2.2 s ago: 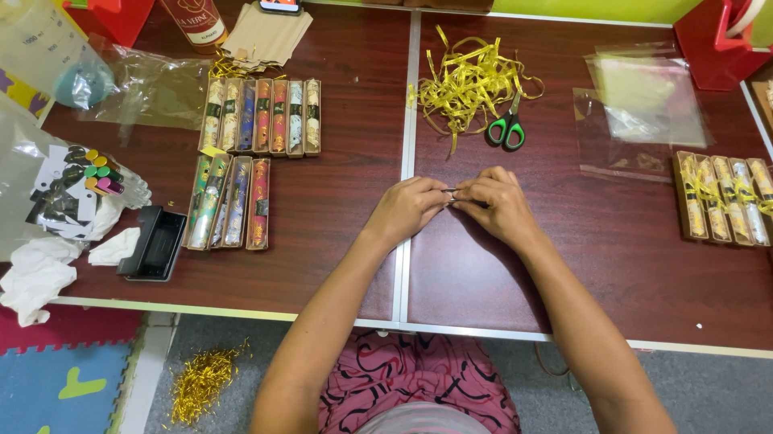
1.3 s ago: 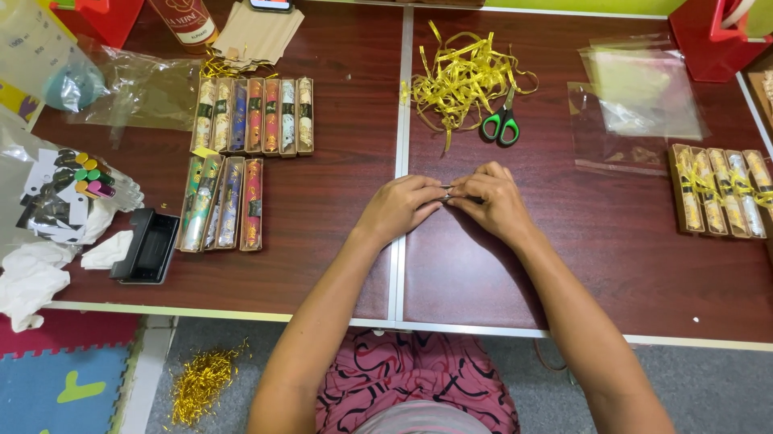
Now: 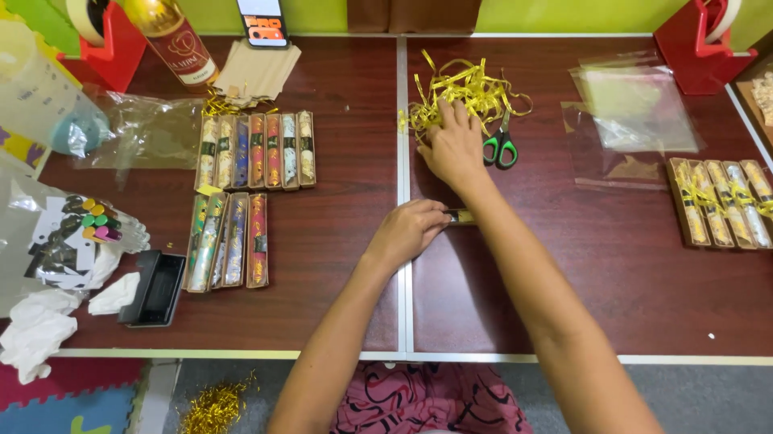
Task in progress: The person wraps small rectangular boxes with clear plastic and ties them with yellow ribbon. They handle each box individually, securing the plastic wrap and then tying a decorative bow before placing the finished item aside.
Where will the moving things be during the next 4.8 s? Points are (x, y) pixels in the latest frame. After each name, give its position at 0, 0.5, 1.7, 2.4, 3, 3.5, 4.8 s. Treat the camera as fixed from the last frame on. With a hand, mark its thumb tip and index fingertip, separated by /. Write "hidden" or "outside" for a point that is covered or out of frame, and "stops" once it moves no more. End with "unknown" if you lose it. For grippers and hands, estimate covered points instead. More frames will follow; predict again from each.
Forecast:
narrow cardboard box with patterned roll: (449, 217) (453, 216) (454, 214) (455, 216) (426, 178) (432, 181) (441, 186)
yellow ribbon strand: hidden (486, 7) (547, 7) (549, 17) (466, 149) (453, 212) hidden
left hand: (444, 225)/(448, 225) (446, 223)/(450, 219) (444, 221)/(450, 217) (446, 222)/(451, 219) (412, 190)/(411, 179) (419, 191)/(418, 185) (427, 195)/(424, 186)
right hand: (420, 150)/(431, 137) (488, 2)/(492, 10) (534, 40)/(535, 32) (538, 41)/(542, 37) (476, 157)/(474, 152) (433, 206)/(433, 208) (423, 225)/(423, 211)

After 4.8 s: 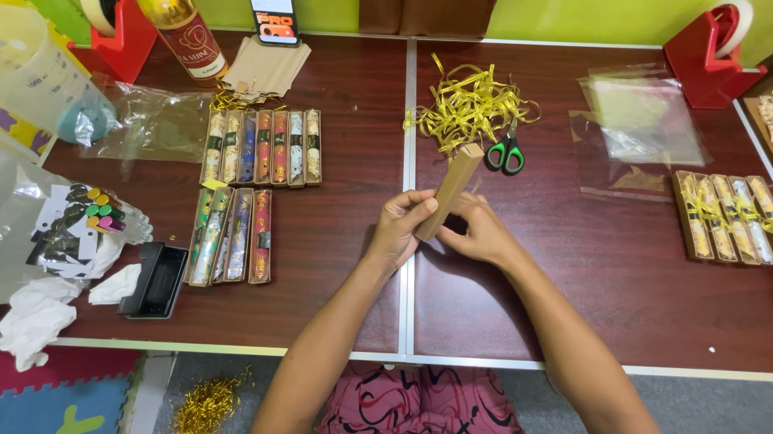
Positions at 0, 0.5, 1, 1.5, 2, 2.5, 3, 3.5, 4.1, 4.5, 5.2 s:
narrow cardboard box with patterned roll: (448, 193) (440, 186) (444, 189) (460, 205) (463, 206) (458, 202) (447, 194) (445, 193) (450, 195) (456, 205) (455, 227)
yellow ribbon strand: hidden (460, 193) (459, 212) (465, 226) (470, 230) (477, 232) (480, 235) (476, 240) (453, 221) (453, 230) (462, 246)
left hand: (433, 201)/(431, 192) (427, 195)/(425, 187) (430, 195)/(427, 186) (449, 211)/(446, 198) (450, 214)/(449, 201) (447, 211)/(444, 198) (435, 201)/(434, 190) (434, 201)/(432, 190) (444, 205)/(440, 194) (447, 214)/(451, 206) (451, 232)/(453, 231)
right hand: (429, 232)/(430, 218) (442, 218)/(441, 214) (460, 194)/(452, 187) (461, 202)/(449, 195) (463, 206)/(450, 191) (457, 201)/(452, 200) (462, 191)/(460, 189) (448, 208)/(447, 204) (457, 228)/(452, 225) (460, 244)/(463, 250) (444, 208)/(440, 199)

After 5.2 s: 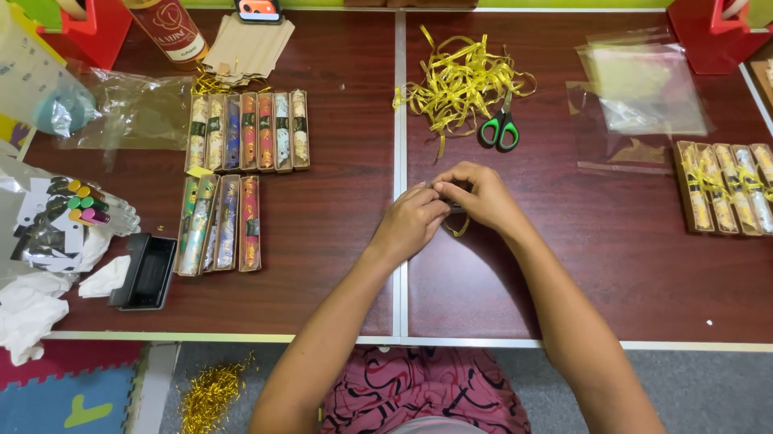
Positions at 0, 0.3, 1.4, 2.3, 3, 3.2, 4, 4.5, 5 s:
yellow ribbon strand: (457, 227) (458, 227) (433, 194) (449, 189) (445, 184) (445, 193) (445, 192) (453, 181) (456, 199)
right hand: (437, 188)/(432, 179) (435, 181)/(431, 179) (443, 221)/(444, 209) (465, 210)/(459, 206) (447, 192)/(454, 168) (451, 197)/(456, 177) (452, 201)/(442, 189) (449, 200)/(443, 192) (452, 193)/(447, 189)

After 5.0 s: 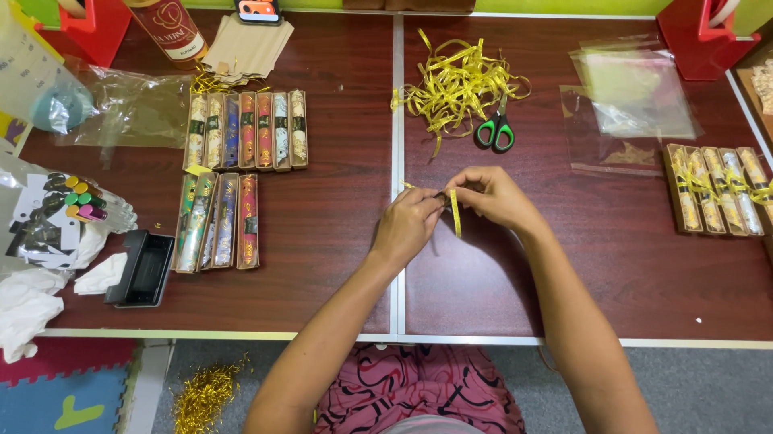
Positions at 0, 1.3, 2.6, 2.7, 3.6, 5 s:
yellow ribbon strand: (453, 200) (436, 203) (436, 199) (438, 198) (443, 200) (436, 205)
left hand: (441, 209)/(444, 206) (435, 210)/(436, 208) (428, 200)/(429, 175) (429, 202)/(413, 165) (430, 195)/(434, 192) (423, 192)/(424, 194)

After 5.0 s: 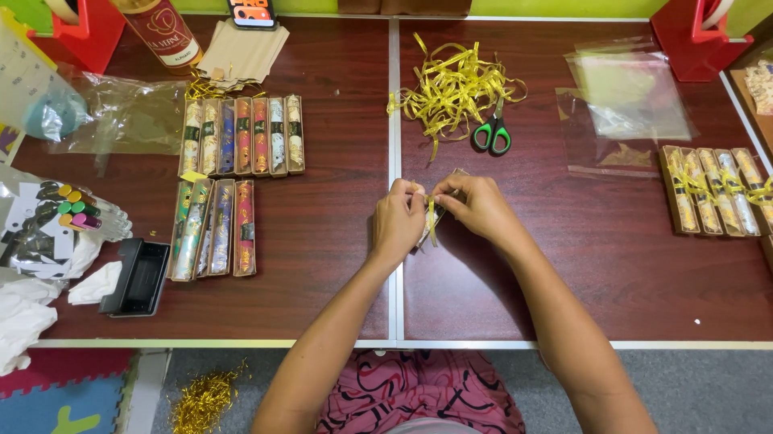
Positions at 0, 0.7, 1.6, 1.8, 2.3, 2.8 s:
left hand: (418, 195)/(419, 196) (423, 201)/(427, 200) (424, 205)/(426, 204) (423, 203)/(429, 201) (422, 204)/(428, 201) (429, 211)/(434, 201)

